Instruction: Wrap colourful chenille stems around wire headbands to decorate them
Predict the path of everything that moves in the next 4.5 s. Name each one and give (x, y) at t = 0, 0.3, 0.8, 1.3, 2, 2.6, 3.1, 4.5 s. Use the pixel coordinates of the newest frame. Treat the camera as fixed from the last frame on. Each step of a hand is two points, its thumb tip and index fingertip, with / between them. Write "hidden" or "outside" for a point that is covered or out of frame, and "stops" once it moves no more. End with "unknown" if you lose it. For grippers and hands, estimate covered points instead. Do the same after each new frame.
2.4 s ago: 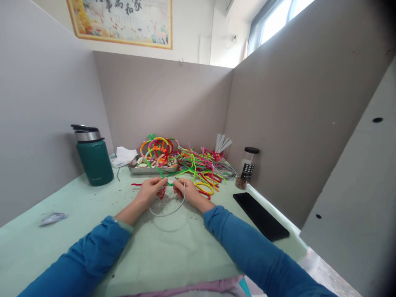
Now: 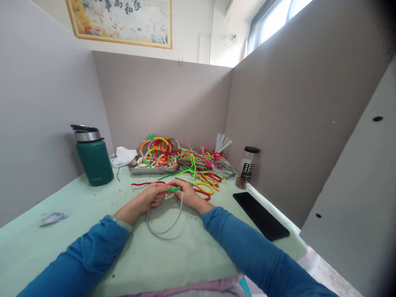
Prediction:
silver wire headband: (165, 232) (167, 226) (168, 222) (168, 220) (168, 219) (167, 217) (166, 217) (165, 213)
green chenille stem: (173, 190) (173, 186) (173, 182) (172, 181) (171, 180) (170, 185) (169, 191) (173, 186)
left hand: (172, 186)/(167, 192) (171, 182)/(165, 187) (171, 183)/(169, 185) (171, 181)/(168, 185) (170, 180)/(168, 181) (170, 180)/(166, 185) unknown
right hand: (171, 190)/(166, 187) (170, 188)/(170, 192) (168, 189)/(167, 192) (170, 188)/(169, 190) (173, 184)/(174, 188) (171, 190)/(172, 197) (171, 194)/(168, 196) (169, 191)/(170, 187)

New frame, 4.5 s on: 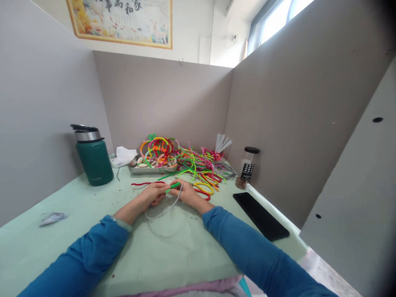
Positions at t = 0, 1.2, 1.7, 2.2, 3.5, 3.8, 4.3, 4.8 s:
silver wire headband: (165, 213) (167, 219) (167, 221) stops
green chenille stem: (173, 186) (172, 178) (167, 180) (166, 180) (163, 183) stops
right hand: (169, 191)/(170, 187) (171, 185)/(173, 191) (171, 185)/(172, 191) (170, 186)/(174, 194) stops

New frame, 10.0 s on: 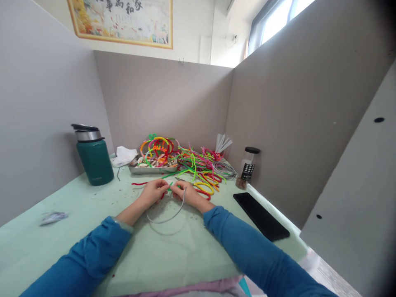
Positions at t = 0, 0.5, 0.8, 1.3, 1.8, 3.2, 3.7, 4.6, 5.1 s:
silver wire headband: (167, 220) (167, 221) (167, 221) (167, 220) (168, 219) (168, 211) (168, 213) stops

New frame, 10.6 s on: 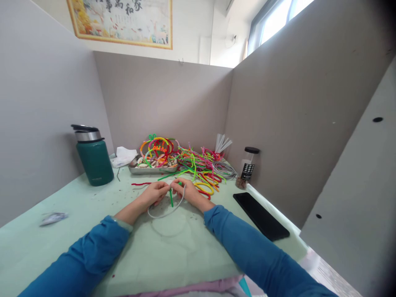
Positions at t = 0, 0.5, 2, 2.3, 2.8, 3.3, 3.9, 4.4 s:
silver wire headband: (166, 214) (168, 219) (168, 222) (169, 223) (168, 222) (168, 221) stops
left hand: (172, 186)/(166, 192) (173, 187)/(167, 193) (170, 194)/(169, 193) (169, 194)/(167, 194) (174, 197)/(169, 192) (173, 195)/(169, 188) (173, 193)/(170, 189) (170, 193)/(174, 196)

